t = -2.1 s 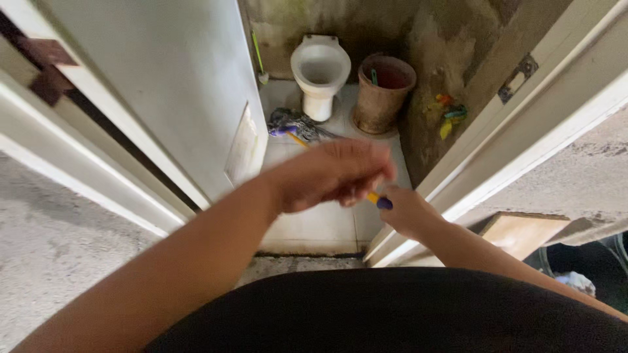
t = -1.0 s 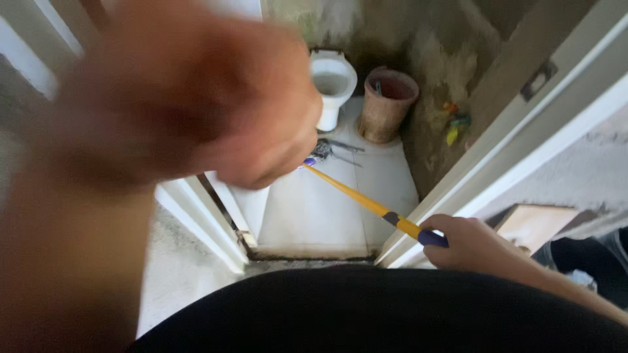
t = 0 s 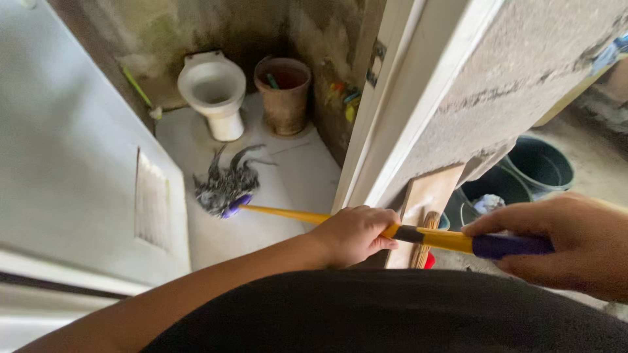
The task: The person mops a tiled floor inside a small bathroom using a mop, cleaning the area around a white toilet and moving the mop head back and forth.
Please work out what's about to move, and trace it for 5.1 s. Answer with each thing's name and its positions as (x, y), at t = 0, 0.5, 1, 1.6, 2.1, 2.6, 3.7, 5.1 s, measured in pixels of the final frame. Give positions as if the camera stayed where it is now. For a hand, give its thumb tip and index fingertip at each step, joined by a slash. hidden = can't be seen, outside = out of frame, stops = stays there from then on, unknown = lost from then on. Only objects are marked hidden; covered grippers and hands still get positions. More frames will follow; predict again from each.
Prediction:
string mop with yellow and purple handle: (299, 216) (191, 162) (167, 152) (164, 149) (230, 202) (345, 282) (254, 342) (286, 338)
left hand: (396, 248)/(389, 235) (249, 188)/(252, 164) (186, 192)/(192, 160) (234, 173)/(235, 166) (297, 237)/(294, 232) (455, 314)/(444, 308) outside/(330, 348) outside/(352, 352)
right hand: (489, 268)/(469, 240) (258, 186)/(259, 182) (243, 195)/(243, 190) (234, 172)/(238, 168) (324, 261)/(314, 246) (570, 345)/(550, 317) outside outside

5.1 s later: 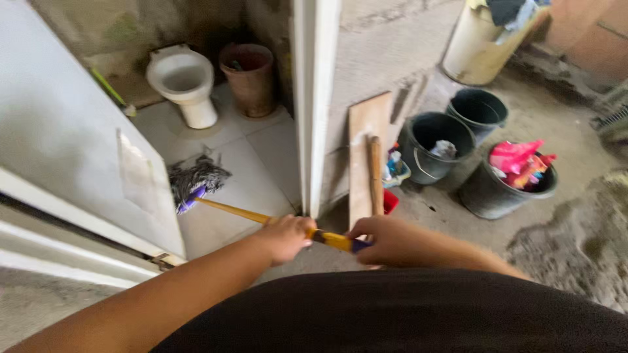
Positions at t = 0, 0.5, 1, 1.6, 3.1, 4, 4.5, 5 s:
string mop with yellow and purple handle: (251, 216) (370, 220) (309, 209) (299, 235) (197, 172) (247, 157) (216, 147) (229, 154)
left hand: (313, 241)/(311, 233) (495, 237)/(490, 227) (363, 232)/(354, 223) (395, 239)/(388, 229) (236, 206)/(241, 182) (306, 193)/(317, 183) (226, 219)/(231, 195) (269, 188)/(265, 167)
right hand: (364, 260)/(354, 242) (613, 228)/(599, 216) (412, 235)/(396, 225) (448, 236)/(443, 220) (250, 207)/(242, 198) (330, 201)/(325, 190) (261, 172)/(265, 178) (296, 175)/(298, 182)

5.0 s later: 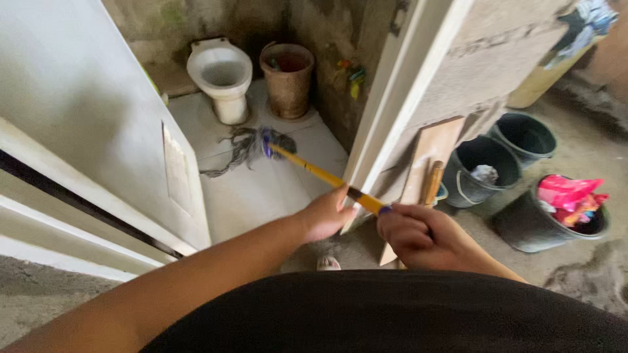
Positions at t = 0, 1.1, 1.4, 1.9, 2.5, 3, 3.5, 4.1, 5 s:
string mop with yellow and purple handle: (316, 172) (270, 96) (260, 95) (264, 70) (264, 107) (274, 88) (283, 144) (302, 164) (372, 242)
left hand: (354, 212)/(342, 186) (263, 166)/(260, 156) (289, 127)/(289, 112) (239, 170)/(240, 166) (272, 168)/(274, 160) (257, 177)/(260, 170) (302, 174)/(306, 157) (345, 207)/(344, 204) (430, 262)/(429, 262)
right hand: (397, 206)/(401, 215) (307, 122)/(308, 128) (319, 123)/(323, 130) (295, 73)/(300, 78) (311, 138)/(315, 143) (320, 103)/(316, 109) (343, 207)/(338, 210) (373, 231)/(375, 220) (544, 293)/(531, 279)

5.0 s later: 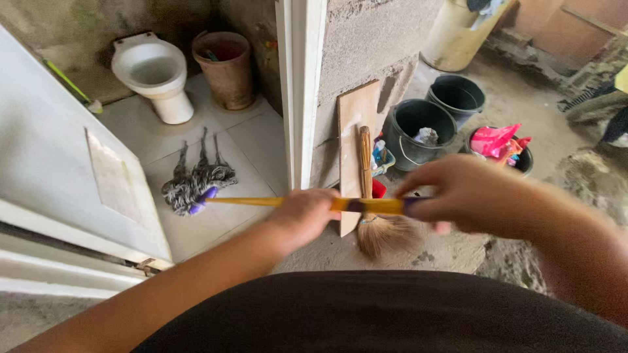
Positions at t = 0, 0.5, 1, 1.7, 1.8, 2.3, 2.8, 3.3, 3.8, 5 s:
string mop with yellow and purple handle: (265, 202) (270, 208) (298, 203) (240, 216) (243, 221) (150, 195) outside outside (102, 205) (127, 194)
left hand: (333, 216)/(335, 217) (332, 230)/(319, 228) (374, 209)/(366, 209) (309, 221)/(292, 224) (313, 218)/(290, 227) (189, 201)/(190, 197) outside outside outside (32, 243)/(54, 233)
right hand: (404, 219)/(402, 211) (392, 252)/(381, 239) (466, 188)/(466, 194) (370, 245)/(358, 221) (351, 260)/(338, 229) (131, 241)/(140, 223) (26, 247)/outside (40, 258)/(42, 250) (133, 211)/(128, 207) (154, 202)/(153, 199)

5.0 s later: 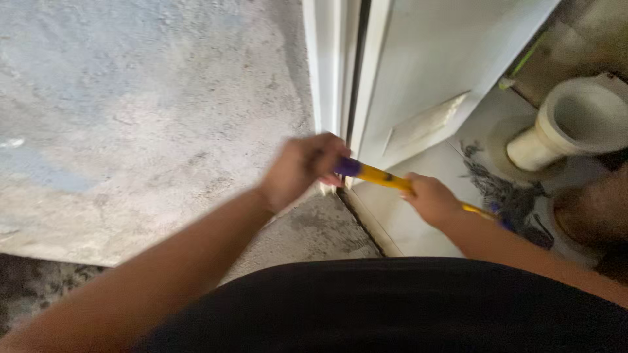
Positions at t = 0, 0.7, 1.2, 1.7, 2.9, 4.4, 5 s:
string mop with yellow and purple handle: (402, 184) (411, 174) (348, 157) (364, 122) (345, 141) (318, 233) (364, 253)
left hand: (340, 148)/(352, 155) (341, 96)/(352, 114) (247, 62)/(259, 77) outside (244, 79)/(257, 92) (247, 296)/(250, 275) (308, 315)/(305, 291)
right hand: (400, 195)/(403, 191) (404, 185)/(412, 178) (347, 176)/(360, 172) (357, 147)/(377, 148) (347, 155)/(348, 151) (321, 242)/(319, 218) (389, 232)/(367, 237)

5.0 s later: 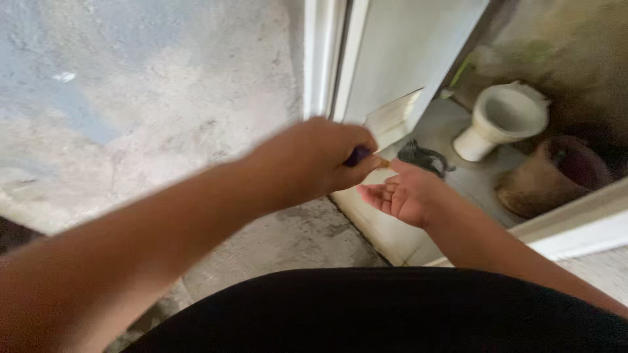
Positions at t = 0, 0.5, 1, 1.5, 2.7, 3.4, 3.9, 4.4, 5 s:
string mop with yellow and purple handle: (385, 162) (424, 141) (461, 136) (460, 128) (405, 189) (405, 159) (380, 170) (400, 186) (409, 172)
left hand: (372, 171)/(359, 168) (462, 136)/(441, 128) (467, 162)/(466, 155) (475, 125)/(451, 136) (485, 155)/(472, 152) (404, 207)/(408, 204) (372, 175)/(361, 184) (397, 205)/(400, 207) (416, 240)/(393, 245)
right hand: (392, 161)/(372, 175) (410, 133)/(396, 133) (464, 153)/(444, 154) (439, 115)/(420, 121) (437, 136)/(414, 142) (399, 175)/(387, 179) (379, 156)/(368, 162) (385, 166)/(366, 170) (386, 200)/(379, 196)

